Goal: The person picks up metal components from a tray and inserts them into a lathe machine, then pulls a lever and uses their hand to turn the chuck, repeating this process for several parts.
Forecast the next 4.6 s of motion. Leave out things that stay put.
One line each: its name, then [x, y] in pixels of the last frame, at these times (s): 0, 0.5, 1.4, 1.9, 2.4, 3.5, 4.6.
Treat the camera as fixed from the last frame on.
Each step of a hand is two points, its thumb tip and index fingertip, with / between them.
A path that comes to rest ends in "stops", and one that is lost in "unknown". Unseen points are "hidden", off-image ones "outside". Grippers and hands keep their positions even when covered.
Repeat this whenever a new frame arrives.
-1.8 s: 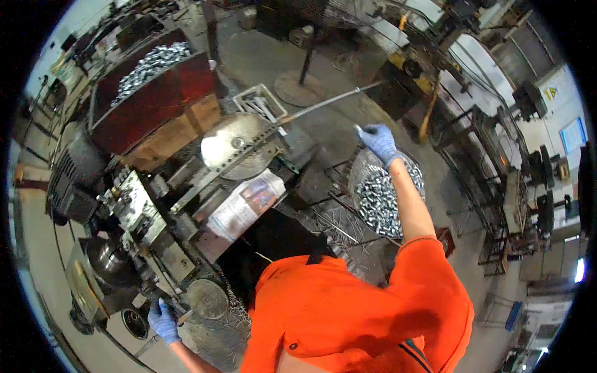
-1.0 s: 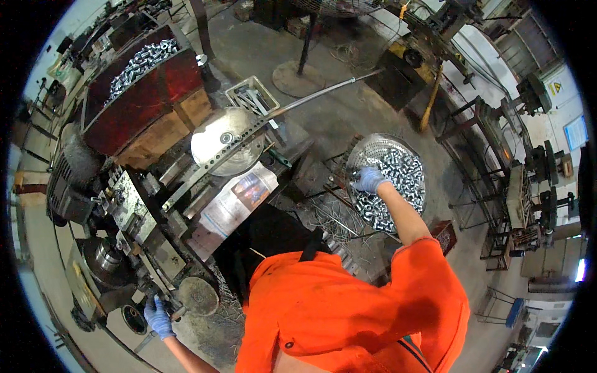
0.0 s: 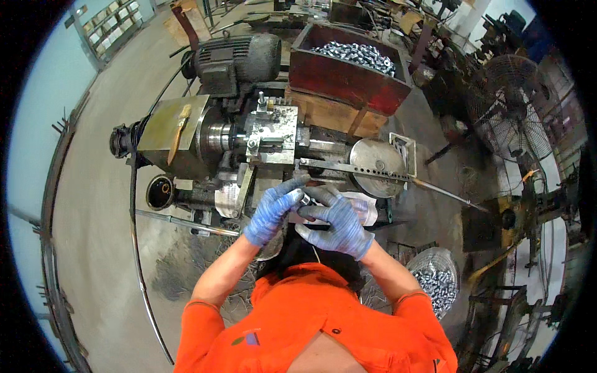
small shiny metal sleeve: [305, 199] [257, 174] hidden hidden [225, 141] [225, 141] hidden
wooden-handled brush: [178, 132] [178, 132] [178, 132] [178, 132] [178, 132] [201, 146] [173, 141]
long curved clamping lever: [136, 252] [136, 252] [139, 243] [120, 241] [122, 252] stops
steel feed lever with large disc: [446, 194] [446, 194] [446, 194] [446, 194] [446, 194] [446, 194] [424, 225]
left hand: [299, 194]/[308, 180] [251, 171]/[261, 159] [142, 270]/[142, 269] [117, 263]/[113, 258] [128, 194]/[115, 183] [201, 169]/[196, 155] [199, 231]/[193, 230]
right hand: [302, 230]/[300, 214] [266, 204]/[261, 189] [230, 155]/[244, 141] [228, 154]/[245, 144] [276, 148]/[286, 143] [392, 206]/[397, 206] [434, 248]/[440, 246]

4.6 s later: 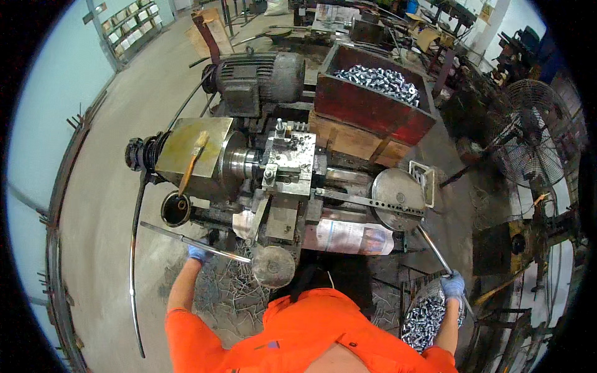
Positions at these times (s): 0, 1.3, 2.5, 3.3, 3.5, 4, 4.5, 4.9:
steel feed lever with large disc: [437, 255] [442, 261] [439, 264] [437, 266] [438, 269] [436, 271] stops
left hand: [213, 246]/[208, 244] [167, 226]/[172, 229] [173, 218]/[180, 223] stops
right hand: [445, 278]/[451, 276] [451, 305]/[458, 306] [451, 317]/[458, 318] [451, 318]/[457, 319] [448, 321]/[457, 321] [447, 323]/[455, 324] [444, 324]/[452, 326] [445, 325]/[451, 327]

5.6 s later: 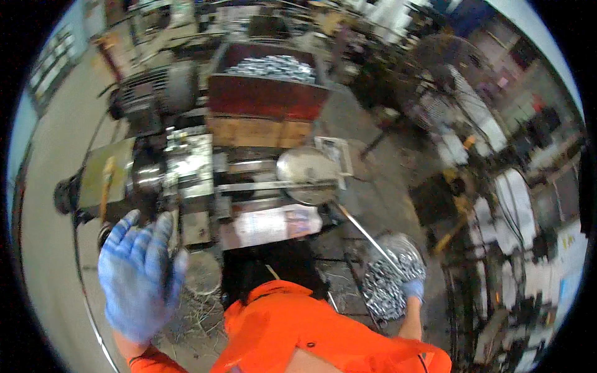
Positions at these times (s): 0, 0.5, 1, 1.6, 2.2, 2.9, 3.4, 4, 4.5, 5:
small shiny metal sleeve: hidden hidden hidden [167, 181] [167, 181] [167, 158] [182, 171] [209, 163] [220, 179] [234, 185]
long curved clamping lever: [82, 289] [82, 289] [82, 289] [82, 289] [82, 289] hidden [61, 329] [79, 325] [81, 323] [84, 321]
steel feed lever with large disc: [371, 241] [365, 240] [370, 235] [367, 179] [367, 164] stops
left hand: [174, 263]/[165, 221] [289, 339]/[272, 291] [118, 289]/[119, 285] [142, 282]/[138, 284] [157, 276]/[154, 281] [89, 313]/[85, 308] [85, 319]/[82, 317] [90, 329]/[92, 331] stops
right hand: [404, 283]/[410, 283] [400, 282]/[408, 282] [399, 273]/[407, 271] [386, 182]/[396, 172] [364, 177]/[371, 175] [151, 177]/[165, 167] [158, 196]/[167, 185] [185, 174]/[194, 178] [198, 189]/[200, 196] [209, 196]/[214, 194]

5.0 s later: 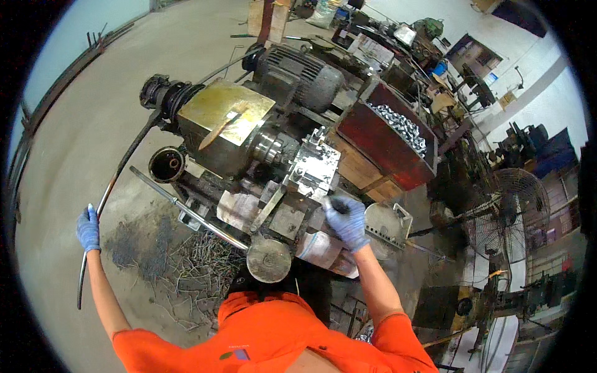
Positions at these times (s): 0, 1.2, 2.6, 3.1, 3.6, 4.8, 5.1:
small shiny metal sleeve: [336, 204] hidden [374, 271] [373, 277] [384, 294] hidden hidden
wooden-handled brush: [221, 127] [221, 127] [268, 172] [274, 166] [229, 112] [228, 119] [227, 121]
long curved clamping lever: [103, 202] [130, 208] [128, 222] stops
left hand: [90, 205]/[90, 214] [129, 226]/[122, 231] [266, 184]/[266, 174] [269, 176]/[267, 167] [221, 131]/[219, 115] [174, 141]/[172, 128] [160, 147]/[162, 139]
right hand: [322, 201]/[324, 202] [273, 164]/[291, 162] [369, 267]/[373, 264] [368, 272]/[371, 270] [386, 289]/[390, 291] [376, 329]/[380, 333] [386, 319]/[387, 322]

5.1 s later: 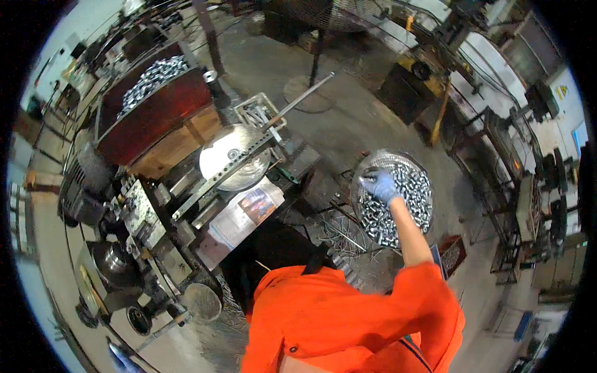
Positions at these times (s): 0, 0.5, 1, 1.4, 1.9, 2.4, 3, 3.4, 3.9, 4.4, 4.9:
small shiny metal sleeve: [368, 178] [186, 266] [169, 275] [123, 261] [123, 259] [122, 258] [121, 256] [121, 256] [121, 256] hidden hidden
long curved clamping lever: [126, 347] [126, 347] [126, 347] [126, 360] outside outside outside stops
steel feed lever with large disc: [300, 99] [300, 99] [300, 99] [300, 99] [300, 99] [300, 99] [300, 99] [301, 100] [315, 96] [353, 136] [363, 145]
steel tool carriage block: [143, 213] [143, 213] [143, 213] [143, 213] [143, 213] [143, 213] [143, 213] [143, 213] [162, 198] [151, 212] [149, 211]
left hand: [113, 343]/[111, 335] [185, 261]/[200, 250] [176, 262]/[183, 258] [149, 356]/[142, 355] outside outside [155, 367]/[154, 367] [177, 315]/[181, 313] [155, 342]/[157, 340] [149, 328]/[154, 328] [148, 327]/[152, 327]
right hand: [360, 182]/[367, 179] [215, 275]/[202, 270] [190, 289]/[185, 276] [137, 267]/[140, 248] [139, 262]/[140, 245] [136, 264]/[138, 241] [128, 234]/[130, 225] [263, 138]/[269, 132] [317, 105]/[317, 89] [392, 153]/[402, 150] [403, 171]/[412, 169]

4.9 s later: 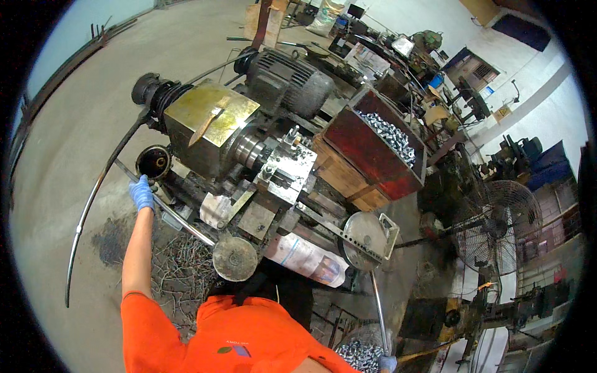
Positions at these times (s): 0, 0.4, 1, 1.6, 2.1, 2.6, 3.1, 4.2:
right hand: [382, 351]/[386, 355] [382, 353]/[385, 357] [379, 354]/[382, 359] [377, 357]/[380, 361] [375, 359]/[379, 363] [375, 360]/[378, 366] [373, 361]/[380, 365] [367, 365]/[372, 370]

